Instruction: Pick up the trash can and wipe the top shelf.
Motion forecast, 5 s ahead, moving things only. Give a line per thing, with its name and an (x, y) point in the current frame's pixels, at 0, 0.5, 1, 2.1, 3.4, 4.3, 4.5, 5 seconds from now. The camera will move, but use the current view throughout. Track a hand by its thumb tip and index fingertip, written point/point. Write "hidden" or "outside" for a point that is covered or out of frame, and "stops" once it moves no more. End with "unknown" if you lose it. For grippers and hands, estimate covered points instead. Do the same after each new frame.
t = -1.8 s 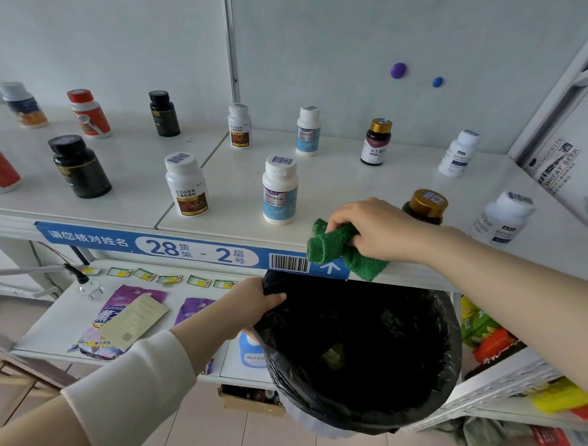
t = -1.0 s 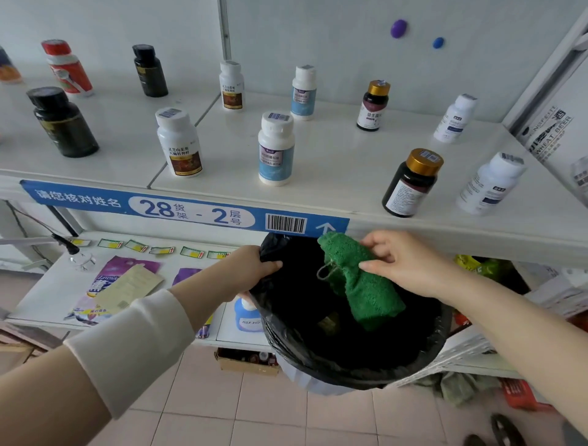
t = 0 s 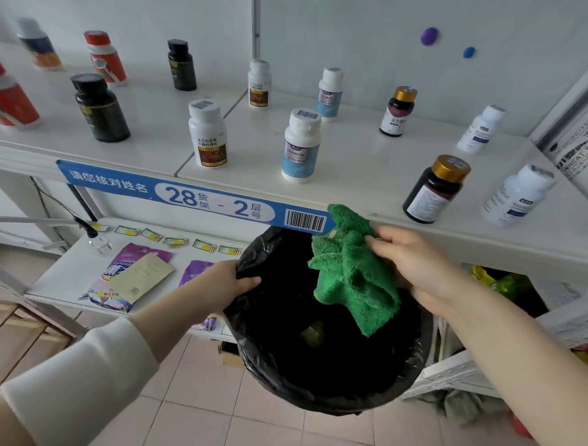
trash can with black liner: (326, 322) (250, 332) (17, 413) (32, 357) (70, 335) (55, 341) stops
green cloth: (355, 271) (257, 320) (14, 417) (50, 351) (63, 345) (63, 345) (64, 344) (31, 339)
left hand: (262, 277)/(259, 276) (178, 321)/(175, 322) outside (7, 392)/(4, 396) (45, 359)/(40, 364) (35, 368)/(28, 375) (34, 368)/(28, 377) (18, 343)/(20, 342)
right hand: (359, 235)/(345, 235) (252, 298)/(244, 288) (30, 392)/(3, 395) (52, 341)/(51, 342) (69, 328)/(59, 339) (69, 330)/(58, 339) (70, 329)/(60, 338) (41, 325)/(26, 335)

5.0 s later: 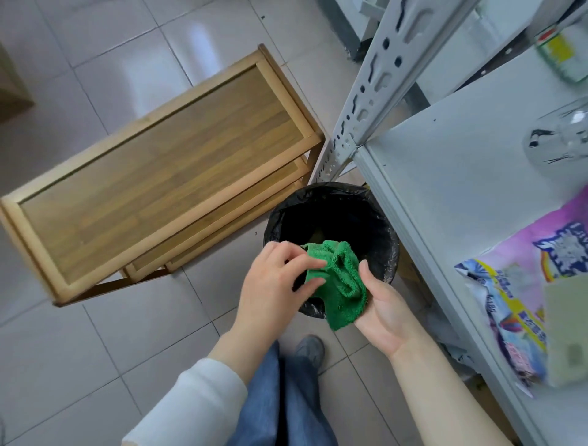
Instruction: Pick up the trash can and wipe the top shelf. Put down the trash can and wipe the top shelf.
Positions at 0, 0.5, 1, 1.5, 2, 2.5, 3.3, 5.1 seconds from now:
green cloth: (338, 280) (360, 318) (383, 286) (390, 355) hidden hidden hidden hidden
left hand: (321, 274)/(319, 263) (340, 281)/(330, 276) (320, 180)/(311, 182) (325, 273)/(313, 232) (335, 397)/(394, 347) unknown
right hand: (361, 258)/(327, 251) (399, 285)/(334, 275) (438, 297)/(414, 291) (396, 281)/(388, 286) unknown

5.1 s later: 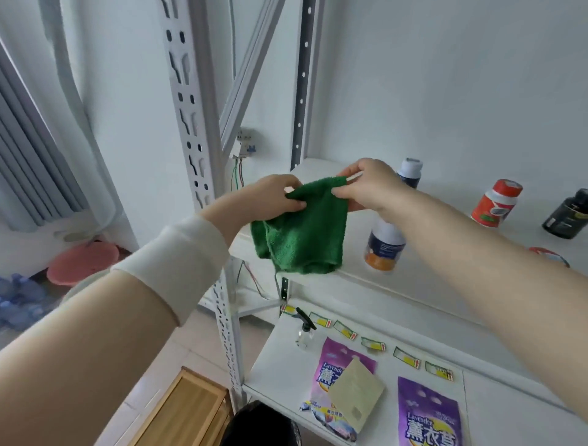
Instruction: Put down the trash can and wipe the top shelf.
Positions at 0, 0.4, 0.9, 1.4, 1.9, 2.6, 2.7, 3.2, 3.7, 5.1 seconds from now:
green cloth: (303, 228) (310, 218) (304, 196) (300, 181) (329, 178) (354, 196) (354, 197) (358, 175) (368, 195) (333, 230)
left hand: (307, 204)/(304, 198) (386, 224)/(358, 199) unknown
right hand: (330, 190)/(335, 178) (343, 190)/(331, 183) unknown

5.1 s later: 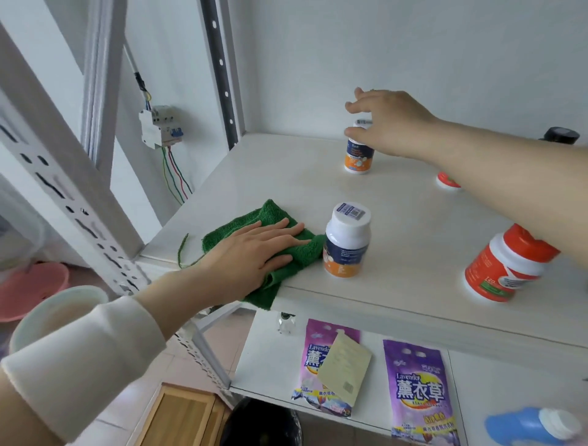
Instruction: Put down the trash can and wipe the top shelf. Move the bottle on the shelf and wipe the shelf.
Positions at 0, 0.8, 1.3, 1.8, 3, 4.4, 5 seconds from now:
green cloth: (266, 250) (277, 287) (268, 224) (286, 300) outside (542, 200) (474, 192)
red-capped bottle with red label: (449, 178) (449, 178) (449, 178) (449, 178) (449, 178) (467, 161) (447, 126)
left hand: (296, 255)/(313, 236) (297, 283)/(304, 255) (296, 219)/(294, 200) (307, 317)/(310, 297) outside (477, 150)/(475, 134) (459, 112)/(452, 101)
right hand: (344, 126)/(343, 98) (360, 247)/(346, 205) (363, 226)/(347, 182) (355, 232)/(349, 187) outside/(573, 152) (519, 181)/(520, 183) (477, 193)/(453, 171)

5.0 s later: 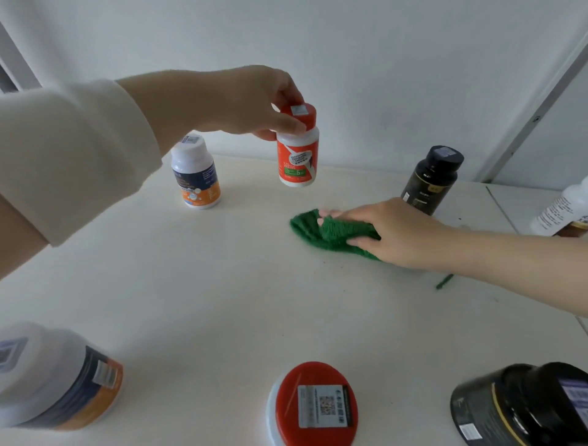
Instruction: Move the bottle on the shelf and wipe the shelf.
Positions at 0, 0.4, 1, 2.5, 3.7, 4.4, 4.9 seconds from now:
green cloth: (342, 235) (326, 213) (365, 208) (410, 305) (438, 222) (464, 253) (480, 222)
red-capped bottle with red label: (298, 146) (285, 156) (281, 143) (322, 194) (346, 184) stops
left hand: (306, 127)/(306, 110) (293, 135)/(294, 116) (288, 124)/(282, 104) (330, 175)/(323, 152) (353, 170)/(352, 146) (429, 137)/(406, 85) outside
right hand: (343, 236)/(317, 205) (325, 213)/(312, 187) (369, 191)/(346, 163) (409, 288)/(410, 315) (436, 198)/(408, 186) (456, 242)/(425, 222) (501, 207)/(469, 185)

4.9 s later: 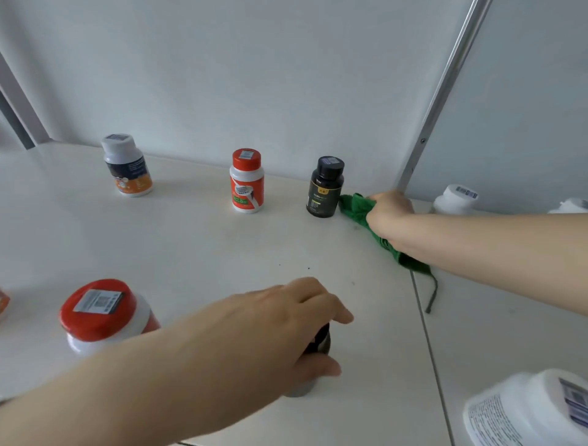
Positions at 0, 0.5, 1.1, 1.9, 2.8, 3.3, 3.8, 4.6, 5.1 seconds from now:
green cloth: (375, 225) (381, 244) (313, 233) (329, 273) (346, 326) (366, 273) (338, 334) (325, 307) (277, 253)
black bottle with gold-trimmed label: (311, 354) (300, 351) (274, 336) (274, 335) (264, 361) (280, 315) (283, 317) (234, 403) (215, 416)
left hand: (357, 352)/(380, 299) (352, 390)/(335, 295) (323, 358)/(296, 292) (303, 360)/(296, 289) (288, 394)/(291, 314) (300, 315)/(299, 279) (309, 309)/(299, 264) (258, 409)/(256, 328) (245, 440)/(243, 358)
right hand: (386, 211)/(370, 194) (375, 232)/(361, 214) (308, 225)/(290, 209) (334, 270)/(303, 267) (378, 302)/(332, 337) (366, 259)/(333, 244) (359, 351)/(331, 299) (335, 318)/(323, 286) (291, 255)/(279, 231)

